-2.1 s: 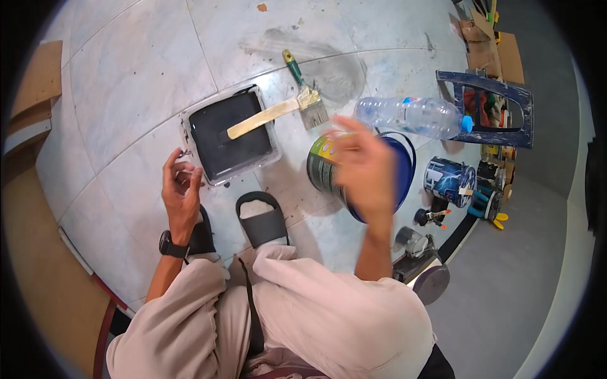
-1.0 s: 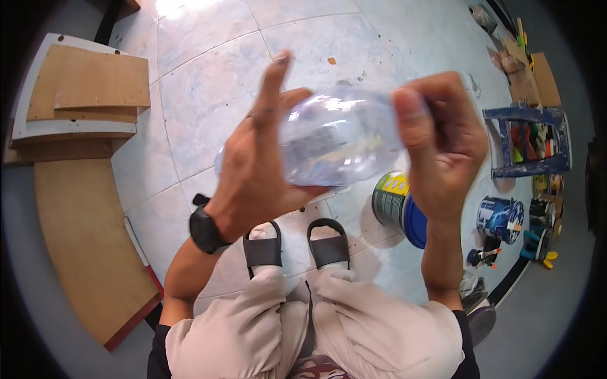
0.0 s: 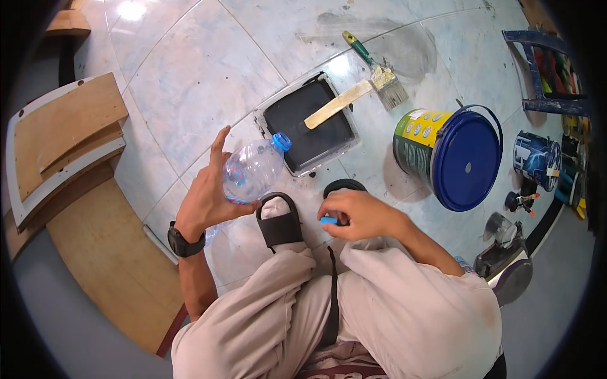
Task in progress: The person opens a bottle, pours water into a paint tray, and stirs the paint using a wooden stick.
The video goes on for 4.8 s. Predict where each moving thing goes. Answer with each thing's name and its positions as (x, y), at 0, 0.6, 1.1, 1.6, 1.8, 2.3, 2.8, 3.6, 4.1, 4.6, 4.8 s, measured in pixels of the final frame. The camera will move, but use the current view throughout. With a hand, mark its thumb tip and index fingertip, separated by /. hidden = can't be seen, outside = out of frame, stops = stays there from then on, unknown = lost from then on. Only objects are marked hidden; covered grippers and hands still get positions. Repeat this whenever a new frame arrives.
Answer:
clear plastic water bottle: (249, 173) (255, 175) (252, 177) (251, 177) (249, 177) (249, 177) (249, 176) (249, 176) (303, 70) (522, 28) (498, 56)
blue bottle cap: (329, 221) (314, 223) (314, 222) (313, 222) (313, 223) (313, 223) (313, 222) (296, 138) (441, 23) hidden hidden
right hand: (328, 227)/(326, 218) (313, 231)/(313, 221) (312, 230)/(314, 221) (312, 231)/(314, 221) (312, 231)/(314, 221) (312, 230)/(313, 220) (312, 230)/(313, 221) (305, 156)/(292, 128) (439, 23)/(421, 7) unknown

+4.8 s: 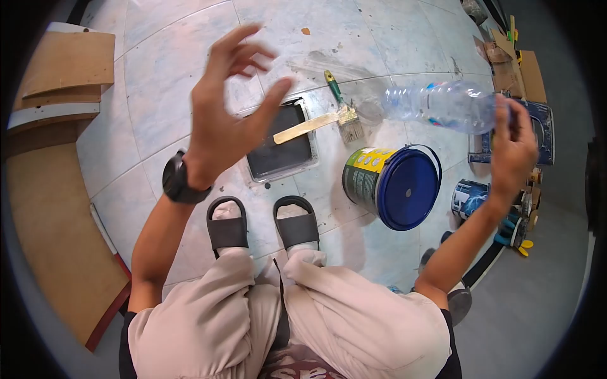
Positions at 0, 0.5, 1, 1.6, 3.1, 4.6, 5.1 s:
clear plastic water bottle: (446, 105) (431, 135) (422, 130) stops
blue bottle cap: (511, 116) (492, 125) (475, 132) stops
flat wooden stirring stick: (303, 128) (303, 128) (301, 126) (286, 120) (309, 134) (302, 139) (311, 124)
left hand: (283, 84)/(261, 25) (228, 163)/(225, 159) (247, 170)/(243, 168) stops
right hand: (498, 101)/(501, 102) (478, 120)/(484, 130) (323, 127)/(338, 124) (293, 121)/(293, 119) (316, 133)/(317, 134) (306, 134)/(307, 134) (311, 126)/(313, 125)

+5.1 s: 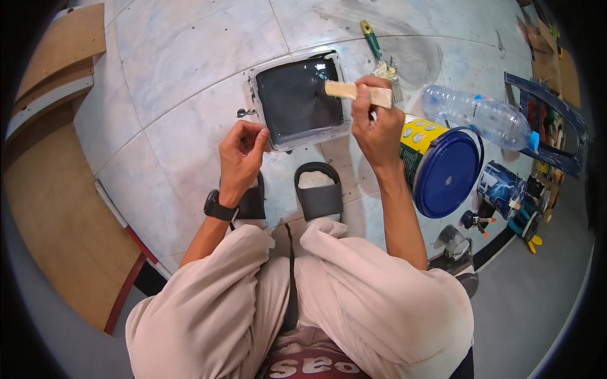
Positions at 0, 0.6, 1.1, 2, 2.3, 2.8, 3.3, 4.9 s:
flat wooden stirring stick: (353, 92) (310, 101) (353, 115) (324, 127) (311, 87) (291, 115) (330, 127) (295, 91)
right hand: (350, 92)/(352, 90) (320, 94)/(321, 93) (351, 112)/(355, 106) (323, 120)/(326, 117) (314, 91)/(315, 89) (289, 109)/(294, 104) (328, 121)/(330, 117) (294, 93)/(296, 87)

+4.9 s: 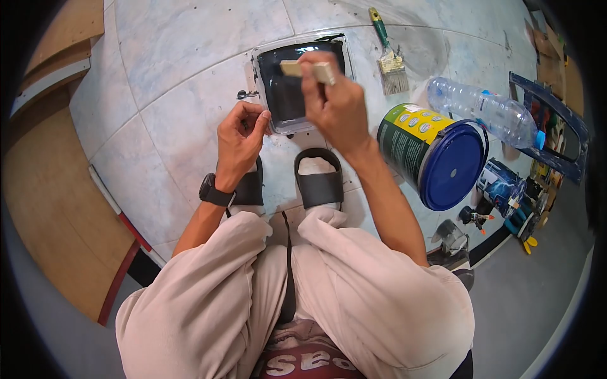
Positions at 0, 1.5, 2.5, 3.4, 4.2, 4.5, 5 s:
flat wooden stirring stick: (303, 69) (348, 98) (330, 61) (292, 80) (317, 68) (317, 61) (325, 69)
right hand: (301, 72)/(304, 66) (346, 91)/(348, 87) (325, 61)/(330, 56) (292, 83)/(297, 73) (319, 62)/(319, 60) (321, 58)/(320, 58) (332, 56)/(327, 59)

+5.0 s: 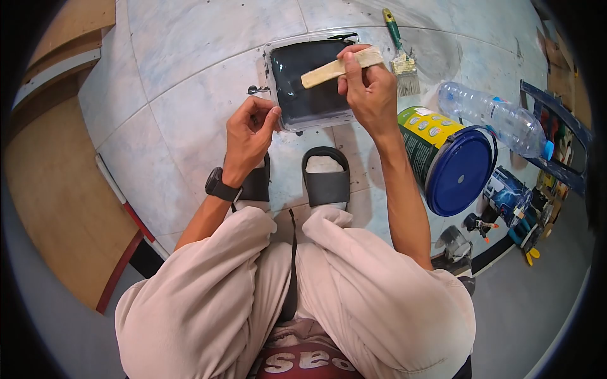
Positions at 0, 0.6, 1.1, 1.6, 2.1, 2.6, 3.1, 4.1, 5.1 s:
flat wooden stirring stick: (337, 68) (344, 64) (339, 65) (335, 58) (341, 94) (319, 136) (319, 144) (327, 138) (347, 113)
right hand: (345, 55)/(339, 58) (355, 55)/(348, 57) (352, 52)/(344, 54) (344, 55)/(337, 57) (348, 86)/(343, 89) (329, 141)/(328, 130) (308, 165)/(322, 150) (327, 145)/(338, 139) (348, 116)/(351, 113)

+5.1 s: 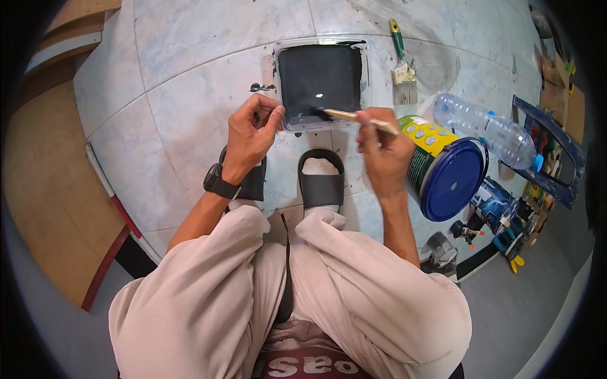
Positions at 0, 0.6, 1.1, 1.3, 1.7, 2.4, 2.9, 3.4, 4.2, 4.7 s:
flat wooden stirring stick: (354, 117) (367, 119) (379, 106) (344, 109) (367, 106) (361, 119) (378, 101) (357, 86) (372, 104) (367, 71)
right hand: (355, 120)/(357, 118) (369, 113)/(372, 109) (380, 97)/(380, 98) (351, 99)/(350, 101) (374, 93)/(371, 95) (363, 110)/(364, 110) (382, 94)/(382, 96) (364, 84)/(360, 84) (370, 95)/(371, 95) (361, 70)/(362, 68)

